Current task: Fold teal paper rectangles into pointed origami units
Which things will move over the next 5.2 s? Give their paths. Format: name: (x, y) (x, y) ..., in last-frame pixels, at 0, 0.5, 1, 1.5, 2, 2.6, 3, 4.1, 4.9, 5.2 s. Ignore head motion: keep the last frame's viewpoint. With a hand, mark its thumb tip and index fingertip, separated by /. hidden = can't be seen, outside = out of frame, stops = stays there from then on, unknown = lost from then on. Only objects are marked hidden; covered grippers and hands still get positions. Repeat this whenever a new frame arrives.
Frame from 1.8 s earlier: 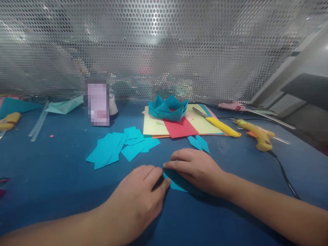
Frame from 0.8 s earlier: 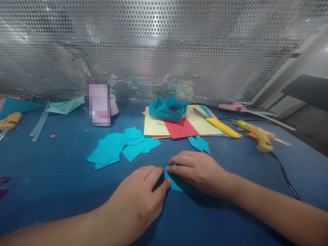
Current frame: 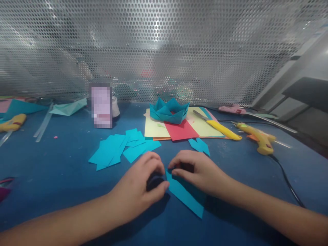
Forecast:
teal paper sheet: (185, 189) (179, 192) (179, 197) (180, 199) (177, 199) (177, 199) (175, 202) (180, 212) (182, 209) (180, 195)
left hand: (165, 179)/(165, 177) (169, 170)/(164, 173) (169, 173)/(165, 177) (170, 175)/(165, 176) (169, 178)/(161, 184) (170, 178)/(159, 183) (167, 181)/(163, 181) (172, 188)/(163, 192) (172, 176)/(163, 185) (168, 168)/(161, 175)
right hand: (173, 170)/(170, 171) (169, 172)/(172, 172) (168, 177)/(175, 177) (168, 175)/(173, 175) (167, 181)/(174, 178) (168, 181)/(175, 179) (166, 182)/(174, 180) (166, 177)/(174, 182) (170, 177)/(174, 181) (173, 166)/(177, 171)

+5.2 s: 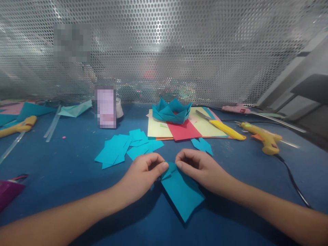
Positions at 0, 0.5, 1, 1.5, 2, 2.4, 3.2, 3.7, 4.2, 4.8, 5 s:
teal paper sheet: (181, 189) (182, 187) (187, 186) (191, 180) (189, 179) (185, 178) stops
left hand: (170, 164)/(164, 172) (172, 169)/(161, 178) (171, 173)/(160, 181) (169, 175)/(178, 176) (169, 176)/(176, 175) (167, 176)/(172, 175) (166, 176)/(173, 174) (167, 175)/(176, 173) (166, 176)/(175, 174) stops
right hand: (175, 163)/(179, 167) (173, 164)/(180, 171) (175, 165)/(178, 170) (179, 163)/(175, 165) (177, 165)/(176, 167) (178, 169)/(176, 172) (179, 170)/(175, 173) (180, 171)/(175, 172) stops

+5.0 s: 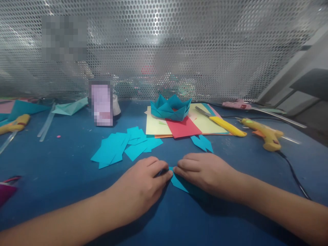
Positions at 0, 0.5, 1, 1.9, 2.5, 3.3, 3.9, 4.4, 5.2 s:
teal paper sheet: (187, 182) (189, 182) (189, 182) (181, 170) (179, 167) (176, 164) stops
left hand: (167, 179)/(174, 177) (161, 182)/(175, 173) (159, 184)/(173, 174) (161, 183)/(176, 178) (149, 180)/(171, 179) (151, 177)/(171, 185) (156, 178)/(172, 184) (158, 180)/(174, 184) (159, 188)/(170, 189)
right hand: (182, 174)/(177, 174) (197, 173)/(201, 179) (212, 174)/(208, 182) (181, 168)/(177, 165) (183, 176)/(174, 179) (179, 174)/(179, 179) (179, 171)/(181, 174) (178, 172)/(180, 174) (180, 170)/(178, 169)

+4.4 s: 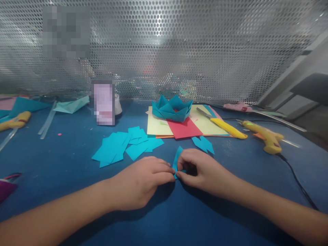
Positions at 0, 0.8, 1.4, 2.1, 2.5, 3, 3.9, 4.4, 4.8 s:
teal paper sheet: (178, 164) (178, 164) (179, 164) (184, 168) (185, 164) (186, 163) (179, 170) (180, 173) (179, 173)
left hand: (161, 180)/(176, 184) (162, 187)/(173, 189) (162, 186)/(175, 191) (161, 186)/(177, 189) (163, 188)/(178, 188) (168, 191)/(181, 189) (185, 215)/(193, 190) (180, 209)/(188, 182) (177, 207)/(187, 180)
right hand: (181, 172)/(182, 174) (182, 170)/(181, 169) (193, 167)/(187, 172) (190, 158)/(175, 148) (192, 159)/(181, 150) (193, 164)/(186, 138) (183, 155)/(178, 156) (180, 159)/(176, 162) (180, 161)/(176, 165)

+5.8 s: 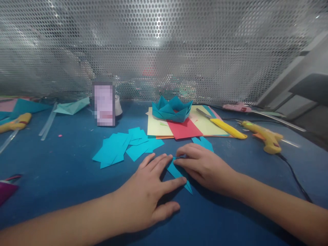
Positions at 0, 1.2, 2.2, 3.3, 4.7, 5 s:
left hand: (177, 207)/(186, 181) (177, 207)/(184, 182) (175, 205)/(184, 181) (167, 180)/(172, 168) (167, 180)/(178, 175) (167, 179)/(179, 175)
right hand: (182, 162)/(174, 165) (180, 162)/(171, 160) (188, 163)/(172, 163) (185, 168)/(170, 167) (191, 165)/(182, 172) (192, 165)/(184, 173)

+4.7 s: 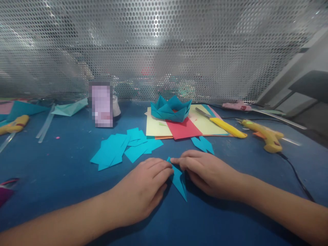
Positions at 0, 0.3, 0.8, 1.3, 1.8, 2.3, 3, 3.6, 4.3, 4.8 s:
left hand: (165, 184)/(177, 179) (165, 183)/(178, 179) (161, 183)/(173, 166) (151, 175)/(170, 173) (154, 175)/(171, 170) (154, 174)/(171, 170) (154, 173)/(167, 174) (153, 173)/(169, 171) (152, 175)/(172, 171) (149, 175)/(172, 170)
right hand: (190, 168)/(181, 175) (191, 167)/(183, 176) (190, 168)/(179, 174) (185, 172)/(167, 169) (186, 170)/(170, 171) (186, 173)/(166, 175) (185, 173)/(165, 175) (188, 166)/(175, 170) (188, 169)/(173, 170) (189, 170)/(173, 171)

